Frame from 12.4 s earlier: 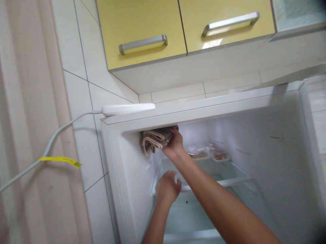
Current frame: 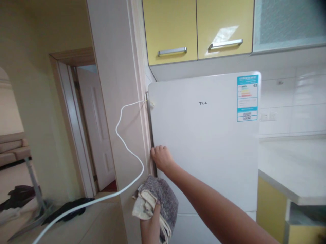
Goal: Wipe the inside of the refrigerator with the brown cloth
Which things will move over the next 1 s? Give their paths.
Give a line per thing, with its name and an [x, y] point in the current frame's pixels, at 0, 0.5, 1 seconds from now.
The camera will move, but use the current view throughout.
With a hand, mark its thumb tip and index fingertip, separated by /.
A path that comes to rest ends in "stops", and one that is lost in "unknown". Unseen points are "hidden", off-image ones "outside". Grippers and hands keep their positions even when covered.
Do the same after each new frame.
folded brown cloth: hidden [182, 210] [264, 230]
right hand: [156, 156]/[153, 153] [200, 204]/[194, 188] outside/[254, 221]

